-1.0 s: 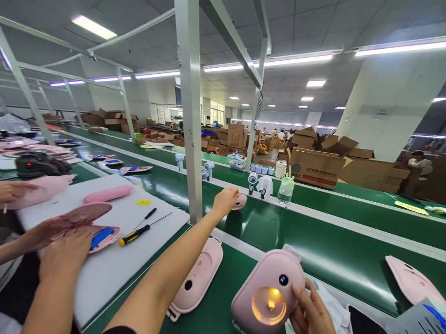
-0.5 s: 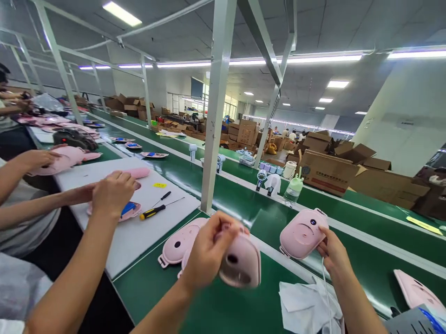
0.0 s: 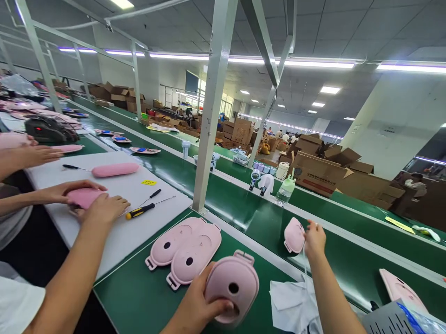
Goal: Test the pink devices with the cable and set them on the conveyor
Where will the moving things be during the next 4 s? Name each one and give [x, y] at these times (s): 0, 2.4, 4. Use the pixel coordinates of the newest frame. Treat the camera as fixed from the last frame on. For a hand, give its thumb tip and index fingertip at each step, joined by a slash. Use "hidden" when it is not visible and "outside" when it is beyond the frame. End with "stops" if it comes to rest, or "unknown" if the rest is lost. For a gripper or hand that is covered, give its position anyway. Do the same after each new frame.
pink oval device: [295, 236] [321, 261] [321, 261]
pink oval device: [232, 288] [238, 308] [282, 295]
white charging cable: [306, 278] [281, 308] outside
left hand: [231, 300]/[227, 269] [237, 307]/[235, 286] [283, 323]/[273, 278]
right hand: [305, 213]/[301, 215] [272, 315]/[270, 308] [290, 299]/[302, 315]

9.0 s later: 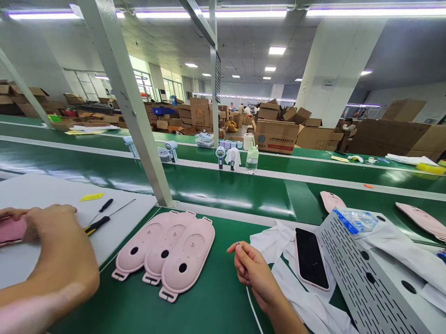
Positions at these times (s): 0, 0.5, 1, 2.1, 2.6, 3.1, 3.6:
pink oval device: [188, 254] [188, 254] [188, 254] [179, 260] [166, 257] [175, 254] [183, 270]
pink oval device: hidden hidden [205, 303] [253, 191] [257, 188] [256, 192] [254, 199]
white charging cable: [251, 302] [255, 304] [251, 304] [280, 225] [284, 218] [270, 234] [238, 268]
right hand: [237, 243]/[229, 254] [246, 248]/[230, 255] [229, 273]/[228, 254] [266, 177]/[271, 177] [269, 171]/[269, 173] unknown

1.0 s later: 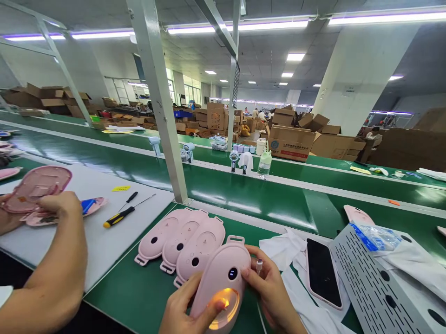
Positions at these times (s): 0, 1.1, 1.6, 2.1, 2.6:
pink oval device: [200, 249] [196, 251] [184, 247] [192, 245] [200, 260]
pink oval device: [222, 289] [266, 195] [269, 193] [268, 196] [267, 203]
white charging cable: [260, 302] [291, 233] [295, 227] [280, 240] [249, 267]
right hand: [241, 269]/[240, 252] [279, 183]/[284, 183] [282, 177]/[282, 179] unknown

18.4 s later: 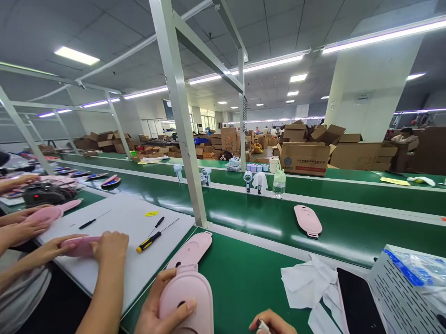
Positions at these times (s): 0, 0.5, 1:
pink oval device: [187, 304] [235, 278] [228, 275]
left hand: [192, 290]/[179, 278] [238, 272]/[227, 251] [227, 259]/[216, 241]

